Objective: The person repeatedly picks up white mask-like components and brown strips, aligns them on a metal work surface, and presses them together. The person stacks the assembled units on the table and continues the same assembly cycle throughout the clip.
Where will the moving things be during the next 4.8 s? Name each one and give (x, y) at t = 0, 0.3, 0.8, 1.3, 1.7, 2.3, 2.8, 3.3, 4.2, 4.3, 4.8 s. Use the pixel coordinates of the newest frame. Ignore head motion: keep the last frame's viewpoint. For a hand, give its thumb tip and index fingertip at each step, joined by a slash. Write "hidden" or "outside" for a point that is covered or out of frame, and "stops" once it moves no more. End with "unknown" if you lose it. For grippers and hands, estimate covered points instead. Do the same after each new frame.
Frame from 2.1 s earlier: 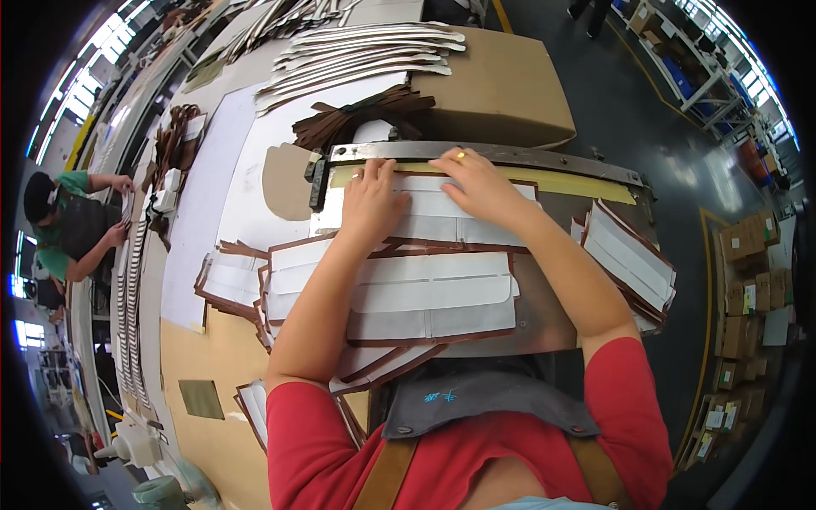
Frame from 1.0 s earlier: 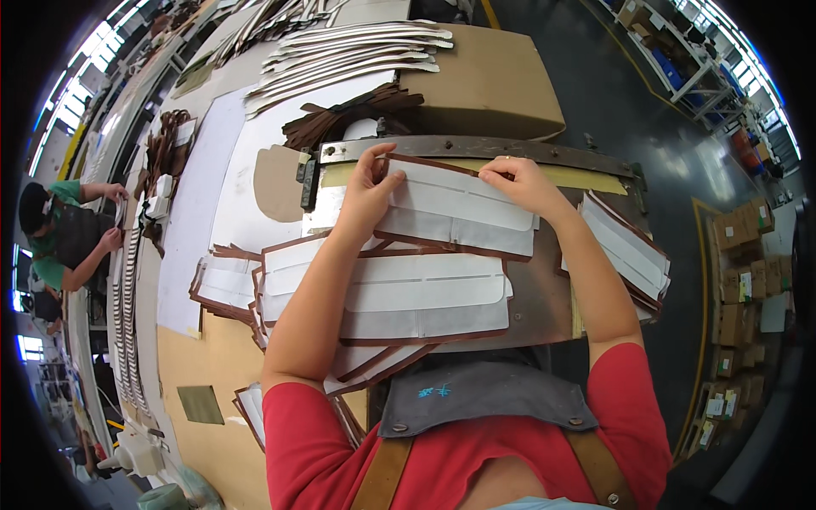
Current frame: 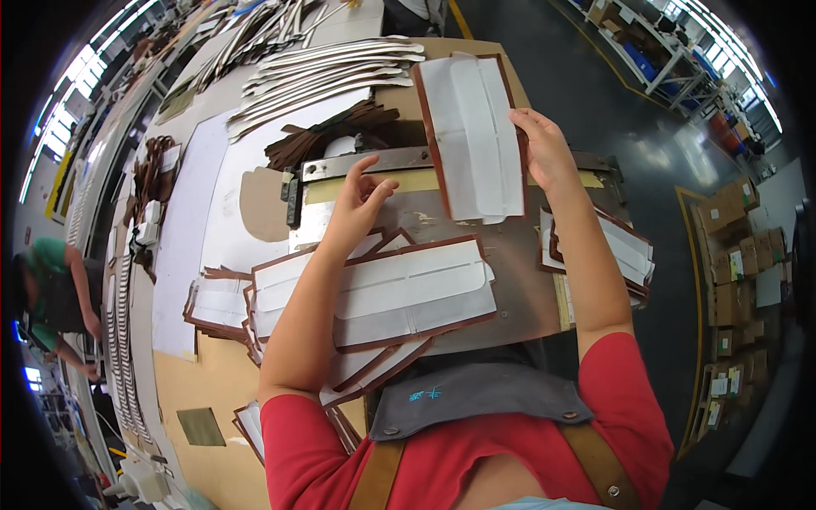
white panel with brown edging: (471, 138) (455, 139) (454, 154) (433, 184) (441, 210) (440, 229) (427, 206) stops
left hand: (388, 182)/(381, 159) (360, 166)/(357, 150) (386, 183)/(376, 155) (360, 173)/(351, 146) (418, 214)/(421, 201) (399, 199)/(398, 192) (404, 229)/(401, 219) (404, 213)/(398, 182) (408, 210)/(411, 185) stops
right hand: (509, 111)/(501, 115) (508, 130)/(499, 129) (493, 150)/(484, 146) (474, 190)/(473, 200) (460, 205)/(454, 212) (438, 183)/(435, 180) (460, 226)/(450, 216) (472, 204)/(468, 179) (470, 201)/(459, 181) (471, 202)/(460, 181) (454, 191)/(443, 173)

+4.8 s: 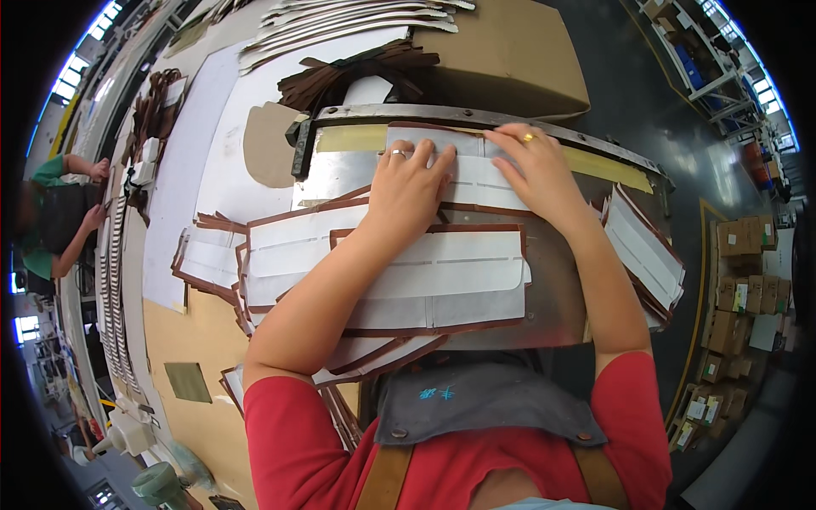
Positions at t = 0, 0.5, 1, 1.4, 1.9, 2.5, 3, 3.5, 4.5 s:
white panel with brown edging: (469, 172) (453, 178) (466, 177) (470, 173) (476, 188) (475, 190) (479, 185) (629, 228) (643, 245)
left hand: (440, 174)/(452, 148) (424, 161)/(415, 128) (432, 163)/(423, 131) (426, 163)/(416, 130) (464, 178)/(460, 144) (462, 177)/(472, 147) (460, 175)/(473, 149) (422, 264)/(433, 240) (418, 291)/(413, 239)
right hand: (497, 161)/(488, 139) (448, 151)/(436, 134) (537, 165)/(534, 152) (532, 158)/(529, 146) (499, 162)/(478, 148) (510, 167)/(488, 155) (576, 182)/(575, 169) (695, 251)/(702, 235) (529, 206)/(531, 205)

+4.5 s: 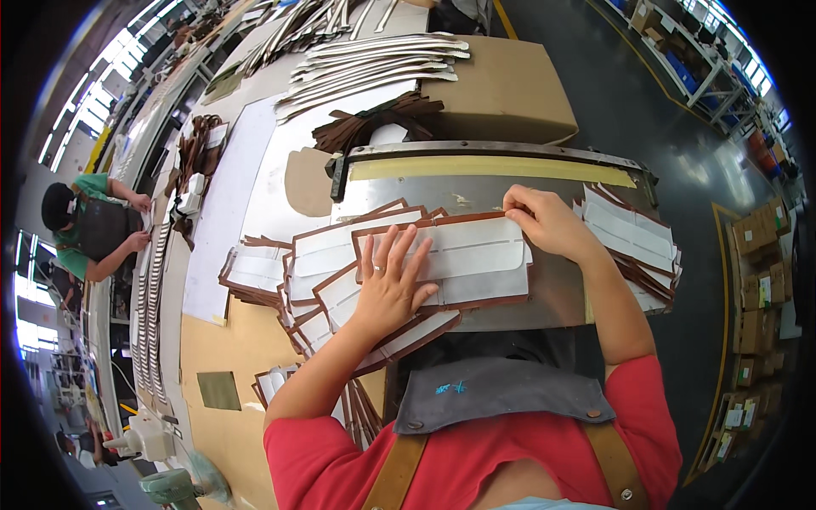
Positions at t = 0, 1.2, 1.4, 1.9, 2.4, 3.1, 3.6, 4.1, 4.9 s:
white panel with brown edging: (444, 261) (460, 189) (462, 186) (467, 188) (463, 193) (462, 199) (466, 202) (461, 201) (456, 190)
left hand: (435, 286)/(427, 240) (432, 192)/(423, 165) (436, 188)/(426, 163) (432, 194)/(425, 171) (424, 188)/(419, 169) (420, 176)/(405, 158) (424, 163)/(419, 164) (424, 160)/(420, 161) (429, 190)/(422, 175)
right hand: (517, 205)/(520, 205) (498, 188)/(492, 169) (502, 186)/(496, 164) (509, 195)/(506, 171) (514, 194)/(509, 174) (473, 179)/(470, 165) (433, 153)/(436, 157) (435, 156)/(437, 159) (478, 220)/(477, 231)

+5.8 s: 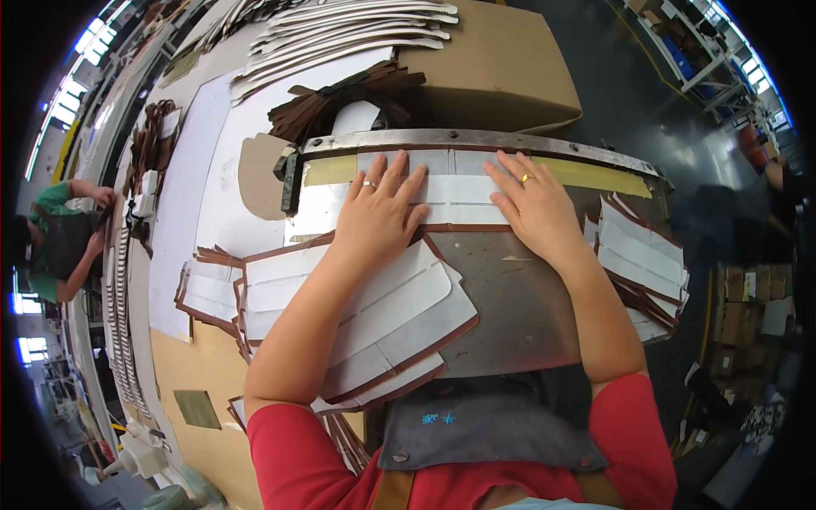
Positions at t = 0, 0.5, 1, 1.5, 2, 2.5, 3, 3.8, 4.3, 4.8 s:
white panel with brown edging: (455, 190) (454, 202) (450, 196) (446, 201) (460, 194) (443, 192) (452, 182) (646, 259) stops
white panel with brown edging: (383, 319) (383, 319) (383, 319) (383, 319) (383, 319) (383, 319) (383, 319) (383, 319) (411, 205) (437, 197)
left hand: (422, 206)/(419, 166) (421, 215)/(418, 178) (423, 214)/(409, 174) (409, 193)/(381, 158) (407, 189)/(390, 152) (397, 149)/(380, 121) (452, 250)/(448, 212) (435, 377)/(446, 353) (425, 375)/(442, 345) (405, 198)/(395, 161)
right hand: (496, 195)/(493, 167) (494, 204)/(487, 175) (415, 170)/(404, 152) (469, 174)/(460, 160) (541, 183)/(550, 186) (540, 195)/(554, 183) (513, 179)/(523, 157) (474, 241)/(472, 207) (505, 155)/(503, 154) (509, 177)/(510, 157)

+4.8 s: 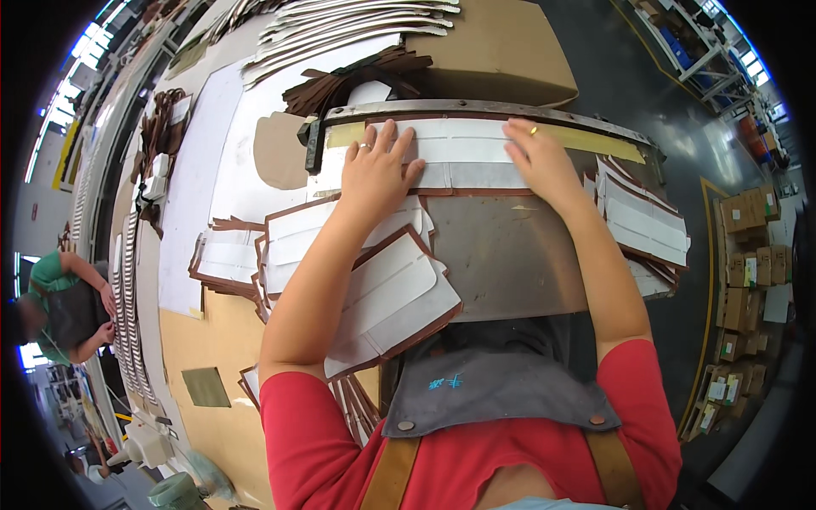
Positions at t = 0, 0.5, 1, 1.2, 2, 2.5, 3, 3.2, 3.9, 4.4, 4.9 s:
white panel with brown edging: (450, 156) (450, 152) (448, 157) (449, 157) (427, 168) (447, 163) (442, 163) (440, 165) (449, 172) stops
left hand: (420, 161)/(409, 129) (419, 158)/(411, 126) (412, 165)/(405, 139) (410, 163)/(407, 138) (401, 153)/(386, 128) (398, 150)/(392, 124) (400, 151)/(392, 124) (399, 153)/(392, 127) (414, 168)/(444, 144) (411, 170)/(443, 142) (422, 165)/(433, 151)
right hand: (513, 142)/(513, 125) (512, 152)/(511, 130) (513, 162)/(509, 140) (514, 163)/(512, 142) (429, 134)/(418, 124) (516, 149)/(510, 134) (451, 135)/(439, 124) (484, 142)/(474, 130) (457, 139)/(459, 133) (466, 144)/(455, 132) (467, 147)/(467, 132)

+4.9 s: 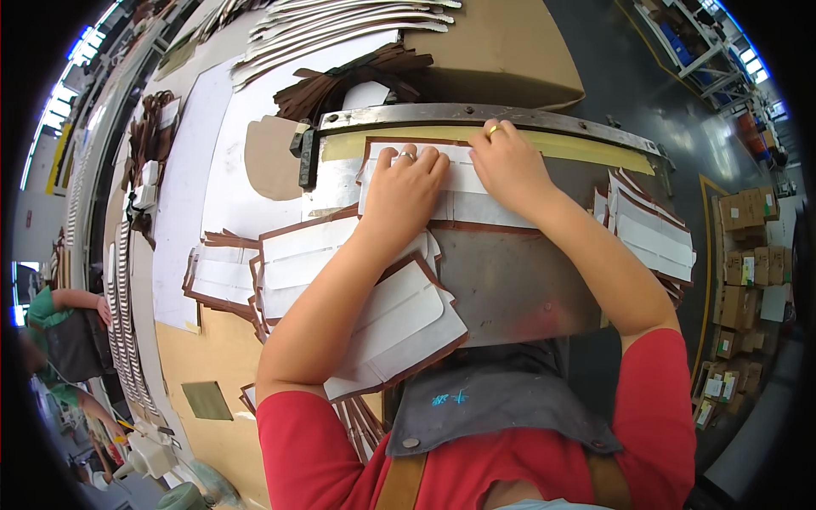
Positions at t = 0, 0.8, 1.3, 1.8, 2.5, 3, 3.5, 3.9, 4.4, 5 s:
white panel with brown edging: (455, 185) (448, 171) (451, 170) (447, 173) (501, 93) (448, 165) (468, 163) (468, 169) stops
left hand: (425, 178)/(438, 163) (377, 131)/(362, 108) (380, 130)/(369, 108) (376, 130)/(364, 109) (375, 118)/(341, 80) (422, 174)/(420, 143) (435, 174)/(432, 139) (434, 177)/(431, 149) (432, 172)/(424, 140) (420, 159)/(397, 129)
right hand: (474, 158)/(474, 141) (495, 138)/(484, 136) (476, 135)/(477, 136) (513, 114)/(496, 128) (541, 103)/(531, 103) (499, 172)/(495, 151) (515, 165)/(514, 140) (516, 170)/(510, 146) (436, 145)/(420, 130) (543, 155)/(553, 153)

